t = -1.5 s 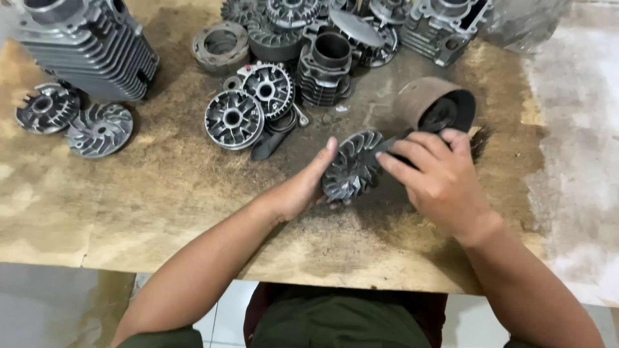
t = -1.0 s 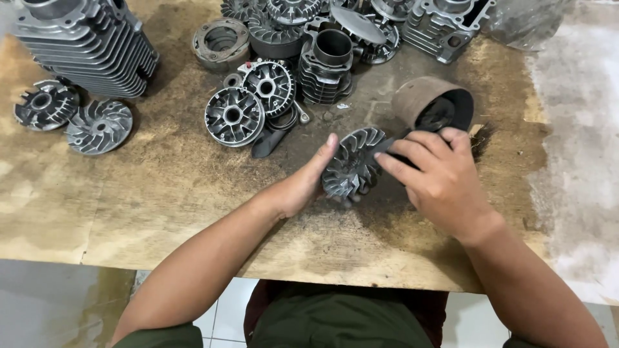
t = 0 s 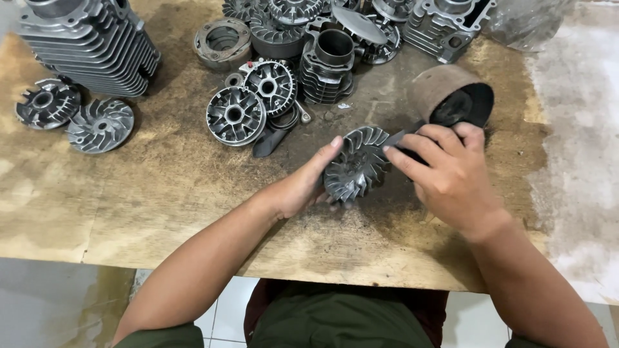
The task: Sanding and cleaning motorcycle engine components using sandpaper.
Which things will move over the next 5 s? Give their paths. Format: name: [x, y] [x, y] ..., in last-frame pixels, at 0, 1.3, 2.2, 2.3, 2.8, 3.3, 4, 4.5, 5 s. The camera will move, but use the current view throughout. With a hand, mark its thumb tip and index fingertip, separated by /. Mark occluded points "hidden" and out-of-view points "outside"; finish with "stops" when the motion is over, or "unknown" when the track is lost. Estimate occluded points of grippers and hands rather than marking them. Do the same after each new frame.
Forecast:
finned metal pulley disc: [357, 164] [358, 160] [355, 157] [353, 160] [357, 162] [340, 166] [328, 129] [334, 140] [343, 144]
roll of sandpaper: [447, 103] [438, 108] [463, 97] [450, 100] [436, 117] [427, 114] [443, 83] [431, 84] [420, 95]
left hand: [334, 137]/[371, 167] [333, 139]/[366, 169] [326, 127]/[365, 149] [327, 132]/[351, 131] [334, 145]/[365, 153] [312, 131]/[358, 162] [280, 93]/[345, 117] [299, 106]/[350, 121] [315, 122]/[350, 129]
right hand: [409, 151]/[386, 145] [409, 157]/[383, 147] [416, 139]/[396, 136] [408, 143]/[389, 142] [399, 165]/[378, 151] [398, 167]/[375, 156] [393, 124]/[375, 114] [395, 136]/[370, 130] [392, 143]/[367, 137]

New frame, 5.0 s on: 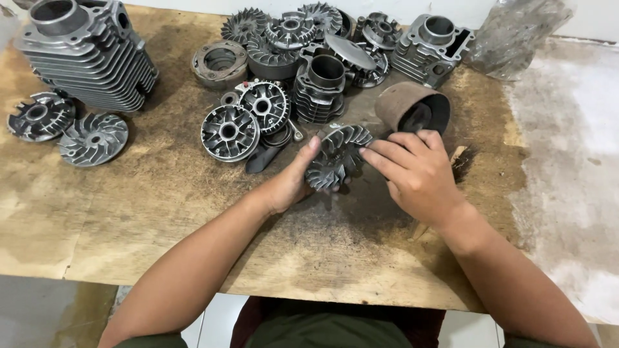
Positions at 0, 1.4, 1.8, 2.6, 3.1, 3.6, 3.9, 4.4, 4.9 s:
finned metal pulley disc: [339, 158] [339, 162] [334, 162] [339, 167] [341, 170] [342, 168] [342, 171] [344, 161] [343, 158]
roll of sandpaper: [412, 112] [409, 115] [443, 93] [446, 94] [414, 104] [440, 91] [413, 105] [458, 92] [440, 103]
left hand: [313, 135]/[346, 145] [317, 140]/[343, 136] [311, 127]/[349, 147] [313, 142]/[323, 136] [328, 139]/[343, 164] [319, 143]/[329, 141] [331, 145]/[345, 179] [327, 138]/[355, 153] [312, 135]/[355, 141]
right hand: [386, 157]/[362, 151] [382, 160]/[363, 154] [407, 141]/[386, 136] [405, 139]/[389, 137] [387, 158]/[373, 160] [404, 141]/[386, 140] [391, 159]/[376, 156] [420, 135]/[397, 129] [398, 154]/[379, 147]

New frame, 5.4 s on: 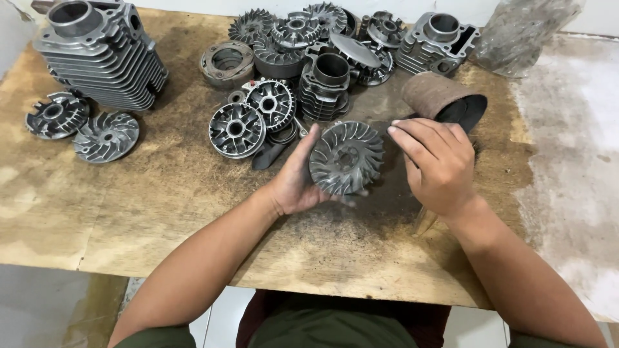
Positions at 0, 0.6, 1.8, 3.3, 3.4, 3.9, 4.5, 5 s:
roll of sandpaper: [443, 104] [428, 94] [427, 98] [402, 115] [406, 112] [426, 98] [416, 110] [415, 109]
left hand: [314, 121]/[360, 139] [324, 125]/[357, 154] [314, 113]/[353, 143] [328, 127]/[359, 157] [326, 125]/[359, 151] [315, 117]/[356, 151] [308, 114]/[357, 146] [313, 117]/[357, 147]
right hand: [402, 136]/[390, 127] [395, 143]/[379, 145] [400, 146]/[381, 145] [386, 157]/[367, 154] [389, 153]/[372, 150] [400, 143]/[385, 143] [397, 149]/[385, 144] [396, 148]/[382, 145]

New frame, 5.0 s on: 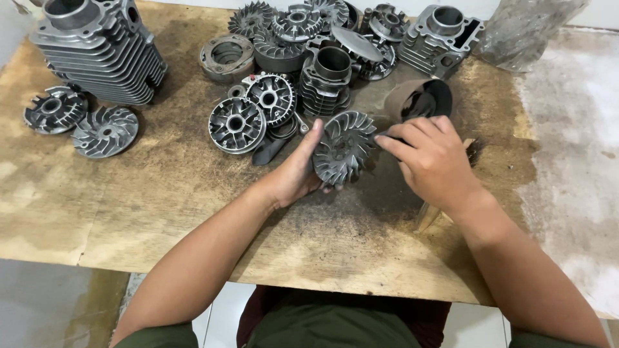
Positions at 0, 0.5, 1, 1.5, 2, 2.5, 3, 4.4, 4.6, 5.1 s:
finned metal pulley disc: [344, 148] [341, 145] [340, 147] [345, 152] [338, 144] [345, 154] [333, 136] [351, 158] stops
roll of sandpaper: [418, 105] [425, 106] [423, 101] [413, 108] [445, 95] [405, 109] [450, 103] [421, 98] [437, 93] [429, 91]
left hand: [314, 113]/[359, 143] [313, 113]/[357, 137] [314, 114]/[355, 136] [321, 119]/[356, 141] [314, 110]/[354, 128] [324, 121]/[353, 142] [297, 101]/[346, 114] [321, 128]/[359, 133] [322, 134]/[357, 140] [328, 138]/[358, 141]
right hand: [398, 145]/[384, 141] [404, 146]/[392, 139] [399, 142]/[384, 137] [395, 148]/[381, 144] [411, 136]/[395, 127] [386, 146]/[371, 146] [408, 130]/[397, 115] [390, 155]/[364, 143] stops

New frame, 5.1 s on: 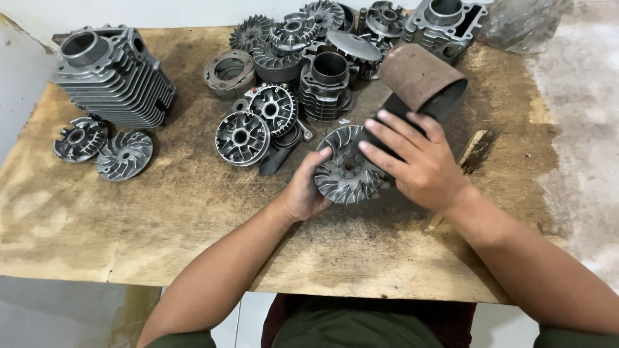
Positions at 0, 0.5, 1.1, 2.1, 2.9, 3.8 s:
finned metal pulley disc: [350, 164] [346, 161] [344, 162] [331, 150] [331, 145] [323, 142]
roll of sandpaper: [419, 88] [402, 98] [412, 97] [392, 112] [400, 117] [400, 122]
left hand: [324, 145]/[356, 145] [325, 152]/[348, 151] [321, 153]/[345, 150] [311, 154]/[334, 137] [323, 163]/[332, 148] [266, 125]/[323, 113]
right hand: [388, 153]/[361, 146] [378, 164]/[352, 158] [388, 159]/[359, 152] [377, 173]/[349, 166] [386, 163]/[355, 158] [376, 179]/[349, 172]

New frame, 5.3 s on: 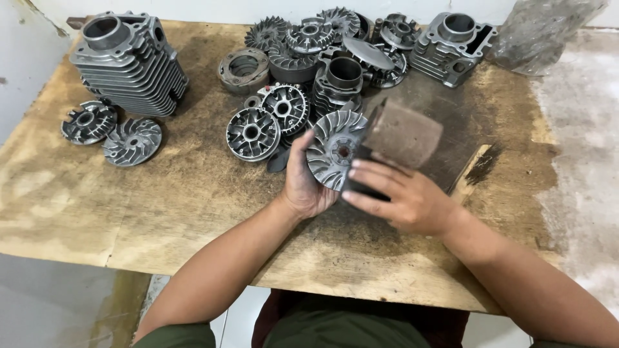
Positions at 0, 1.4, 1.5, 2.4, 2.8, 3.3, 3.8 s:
roll of sandpaper: [399, 140] [395, 140] [387, 147] [392, 148] [400, 140] [382, 144] [395, 144]
left hand: [303, 123]/[355, 125] [303, 126]/[346, 120] [299, 138]/[314, 130] [307, 131]/[352, 129] [306, 127]/[347, 121] [294, 136]/[334, 132] [311, 132]/[355, 132]
right hand: [369, 203]/[346, 193] [372, 199]/[343, 185] [362, 208]/[336, 199] [358, 203]/[334, 189] [365, 188]/[341, 178] [357, 204]/[331, 201] [368, 194]/[336, 189]

